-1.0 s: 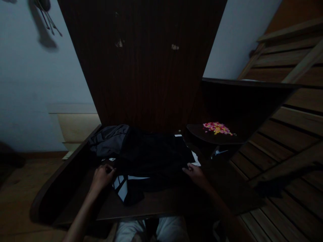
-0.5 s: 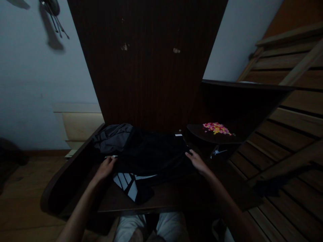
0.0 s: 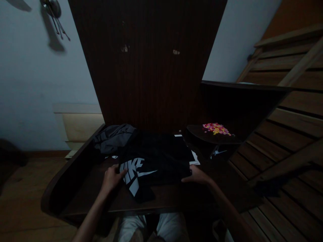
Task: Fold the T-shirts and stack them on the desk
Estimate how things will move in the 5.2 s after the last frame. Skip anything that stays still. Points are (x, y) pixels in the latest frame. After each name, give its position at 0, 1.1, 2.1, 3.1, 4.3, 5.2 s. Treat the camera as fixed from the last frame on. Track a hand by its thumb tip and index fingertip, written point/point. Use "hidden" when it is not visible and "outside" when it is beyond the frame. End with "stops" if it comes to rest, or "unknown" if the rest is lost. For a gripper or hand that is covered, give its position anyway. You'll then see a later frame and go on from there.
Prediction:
black Nike T-shirt: (154, 164) (153, 174) (150, 173) (151, 175) (159, 178) (157, 178)
left hand: (127, 168)/(124, 167) (119, 156)/(115, 155) (125, 130)/(126, 129) (128, 130)/(126, 130) (154, 131)/(154, 131) (154, 133)/(149, 130)

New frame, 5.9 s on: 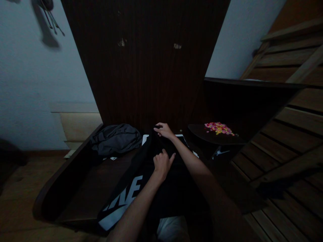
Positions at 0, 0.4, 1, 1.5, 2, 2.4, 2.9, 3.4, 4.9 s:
black Nike T-shirt: (151, 179) (156, 193) (155, 185) (151, 180) (143, 166) (143, 155) (150, 166) (146, 166) (142, 163)
left hand: (173, 154)/(165, 154) (161, 157)/(159, 153) (147, 157)/(149, 155) (143, 155)/(146, 154) (130, 135)/(133, 137) (132, 142)/(132, 141) (149, 141)/(152, 140) (164, 197)/(157, 183) (111, 162)/(110, 159)
right hand: (153, 129)/(155, 128) (153, 129)/(156, 128) (155, 128)/(157, 127) (160, 127)/(161, 126) (164, 123)/(167, 124) (168, 123)/(173, 124) (175, 134)/(176, 135) (174, 139)/(176, 138) (178, 143)/(178, 143)

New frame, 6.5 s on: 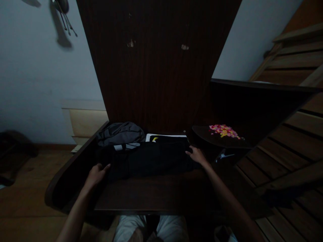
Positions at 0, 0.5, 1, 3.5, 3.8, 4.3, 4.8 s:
left hand: (110, 163)/(106, 168) (95, 155)/(100, 155) unknown
right hand: (186, 152)/(186, 148) (186, 152)/(187, 147) (186, 152)/(187, 148) (173, 142)/(173, 139) (161, 141)/(161, 140) (163, 141)/(161, 140) (164, 139)/(166, 142)

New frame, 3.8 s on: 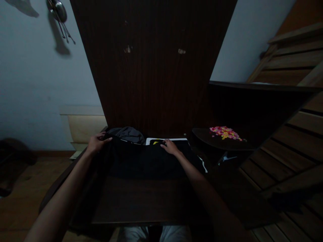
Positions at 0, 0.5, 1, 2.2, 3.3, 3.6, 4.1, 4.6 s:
right hand: (162, 145)/(162, 144) (164, 145)/(162, 144) (165, 142)/(167, 146) (150, 153)/(149, 147) (150, 153)/(149, 147) (149, 153)/(149, 147) (145, 146)/(145, 143) (141, 141)/(141, 141)

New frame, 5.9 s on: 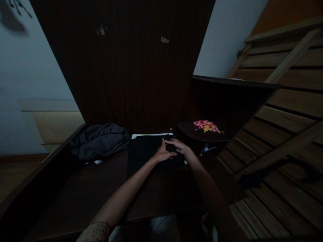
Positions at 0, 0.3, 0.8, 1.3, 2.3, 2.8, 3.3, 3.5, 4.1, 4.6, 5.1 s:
black Nike T-shirt: (150, 153) (154, 150) (155, 152) (155, 154) (156, 155) (156, 148) (156, 149) (153, 149) stops
grey T-shirt with black lettering: (100, 141) (100, 141) (100, 141) (100, 141) (100, 141) (100, 141) (100, 141) (100, 141) (100, 141) (100, 140) (55, 145)
right hand: (165, 141)/(165, 140) (170, 152)/(172, 138) (174, 153)/(174, 142) (169, 150)/(171, 148) (172, 150)/(170, 143) (173, 146)/(170, 140) (173, 144)/(175, 138) (164, 138)/(165, 133) (156, 145)/(157, 139) (157, 146)/(157, 140) (142, 138)/(138, 143)

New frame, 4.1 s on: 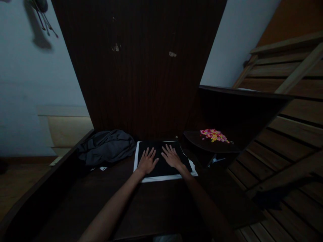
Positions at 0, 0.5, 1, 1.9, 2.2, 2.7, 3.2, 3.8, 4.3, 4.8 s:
grey T-shirt with black lettering: (107, 147) (111, 146) (96, 146) (146, 160) (146, 162) (145, 161) (140, 151) (141, 166) (140, 161) (142, 170)
left hand: (157, 158)/(157, 150) (109, 143)/(106, 135) (116, 136)/(118, 136) (124, 152)/(118, 141) (125, 145)/(125, 149) (125, 150)/(126, 147) (89, 142)/(86, 129) (116, 147)/(109, 143) (84, 128)/(84, 131) (104, 152)/(100, 160)
right hand: (162, 153)/(162, 147) (162, 154)/(162, 148) (148, 146)/(143, 151) (173, 151)/(171, 148) (150, 143)/(149, 142) (145, 138)/(147, 138) (194, 122)/(195, 123) unknown

